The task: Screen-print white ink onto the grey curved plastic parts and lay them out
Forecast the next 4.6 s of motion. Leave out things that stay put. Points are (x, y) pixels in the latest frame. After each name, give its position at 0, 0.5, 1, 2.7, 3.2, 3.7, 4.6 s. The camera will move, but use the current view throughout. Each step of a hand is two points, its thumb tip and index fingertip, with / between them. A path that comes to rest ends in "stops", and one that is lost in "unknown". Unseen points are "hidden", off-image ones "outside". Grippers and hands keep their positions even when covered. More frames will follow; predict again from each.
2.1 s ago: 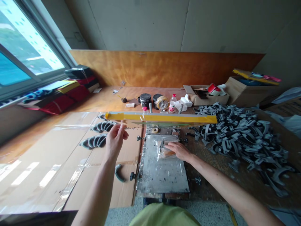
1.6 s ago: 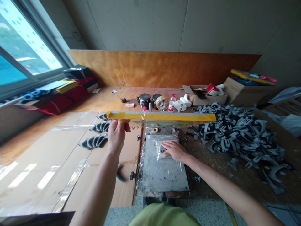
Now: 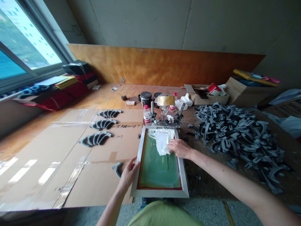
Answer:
screen printing frame with green mesh: (160, 162) (160, 162) (164, 137) (163, 120) stops
small ink-covered squeegee: (167, 148) (164, 142) hidden hidden hidden hidden hidden
white wiping cloth: hidden hidden hidden hidden hidden (194, 121) (172, 165)
grey curved plastic part: hidden hidden (167, 149) hidden hidden (156, 164) (174, 176)
left hand: (139, 161)/(138, 158) (139, 161)/(138, 158) (124, 130)/(134, 131) unknown
right hand: (174, 148)/(170, 151) (167, 144)/(163, 141) (183, 129)/(182, 128) unknown

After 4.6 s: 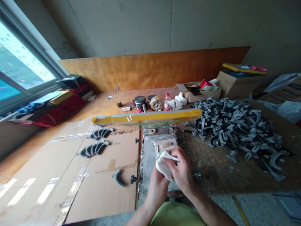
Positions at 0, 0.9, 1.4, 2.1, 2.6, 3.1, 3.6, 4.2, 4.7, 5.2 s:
screen printing frame with green mesh: (150, 119) (150, 119) (150, 119) (150, 119) (150, 119) (150, 119) (150, 119) (150, 119) (150, 119) (156, 153)
white wiping cloth: (166, 164) (168, 157) (173, 152) (187, 144) (188, 125) (173, 119) (173, 119) hidden hidden hidden
grey curved plastic part: (170, 176) (168, 169) (166, 164) (178, 167) (158, 163) (173, 157) (190, 155) (192, 151) (192, 151) hidden
grey curved plastic part: hidden hidden hidden hidden hidden (188, 124) (196, 137) (171, 146) (162, 148) hidden
left hand: (175, 169)/(171, 162) (172, 166)/(168, 158) (176, 169)/(172, 163) (184, 172)/(180, 168) (164, 163)/(159, 163) (177, 154)/(173, 156) (197, 154)/(192, 153) (184, 160)/(182, 158) (124, 149)/(125, 145) (119, 145)/(128, 146)
right hand: (165, 156)/(171, 161) (167, 154)/(173, 149) (171, 147)/(177, 152) (186, 141)/(191, 144) (187, 125)/(189, 125) (187, 126)/(188, 125) (202, 139)/(199, 137) (174, 149)/(171, 147) (163, 151)/(159, 144) unknown

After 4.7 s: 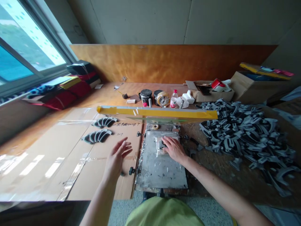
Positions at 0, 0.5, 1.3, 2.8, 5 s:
screen printing frame with green mesh: (159, 116) (156, 151) (156, 159) hidden (156, 154)
left hand: (126, 142)/(127, 138) (122, 138)/(130, 140) (137, 159)/(137, 155) unknown

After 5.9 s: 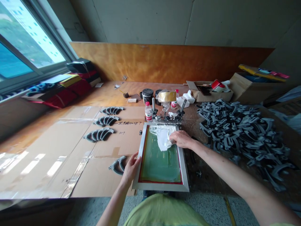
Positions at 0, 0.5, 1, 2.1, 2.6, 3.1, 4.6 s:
screen printing frame with green mesh: (161, 156) (161, 157) (165, 120) (163, 113) (163, 113) (162, 151) (161, 157)
small ink-covered squeegee: (169, 141) (172, 130) stops
grey curved plastic part: hidden hidden (169, 144) (110, 172) stops
grey curved plastic part: hidden hidden hidden (204, 140) (166, 144) hidden hidden
left hand: (141, 157)/(140, 153) (140, 156)/(139, 152) (130, 118)/(136, 121) (113, 173)/(114, 183) (127, 117)/(133, 120) (131, 138)/(137, 138) (139, 152)/(139, 147)
right hand: (175, 140)/(171, 143) (168, 131)/(163, 124) (176, 140)/(177, 138) (204, 143)/(202, 141) (167, 146)/(166, 146) unknown

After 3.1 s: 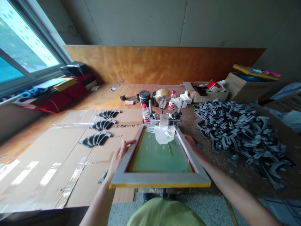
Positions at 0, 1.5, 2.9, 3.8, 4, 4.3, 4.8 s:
screen printing frame with green mesh: (160, 154) (160, 160) (149, 117) (162, 120) (161, 151) (160, 158) (160, 159)
small ink-covered squeegee: (170, 132) (170, 132) (170, 132) (170, 132) (170, 132) (165, 133) (163, 143)
left hand: (127, 142)/(134, 141) (137, 156)/(137, 151) (103, 186)/(108, 191) (122, 121)/(131, 132) (126, 143)/(134, 143) (138, 160)/(136, 154) (138, 161)/(138, 158)

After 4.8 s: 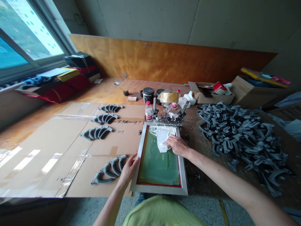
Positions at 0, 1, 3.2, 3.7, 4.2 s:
screen printing frame with green mesh: (159, 158) (162, 156) (170, 119) stops
small ink-covered squeegee: (166, 143) (172, 133) stops
grey curved plastic part: (122, 162) hidden (122, 161) (119, 162) (99, 148)
grey curved plastic part: (115, 166) hidden (114, 166) (111, 163) (92, 148)
grey curved plastic part: (108, 171) hidden (106, 171) (103, 165) (85, 148)
grey curved plastic part: (99, 178) (99, 178) (98, 180) (94, 170) (78, 149)
grey curved plastic part: hidden hidden (91, 190) (87, 176) (70, 152)
left hand: (139, 158)/(139, 155) (131, 143)/(136, 142) (121, 167)/(112, 171) (116, 168)/(109, 168) (96, 154)/(90, 151)
right hand: (173, 144)/(168, 146) (177, 120)/(177, 111) unknown

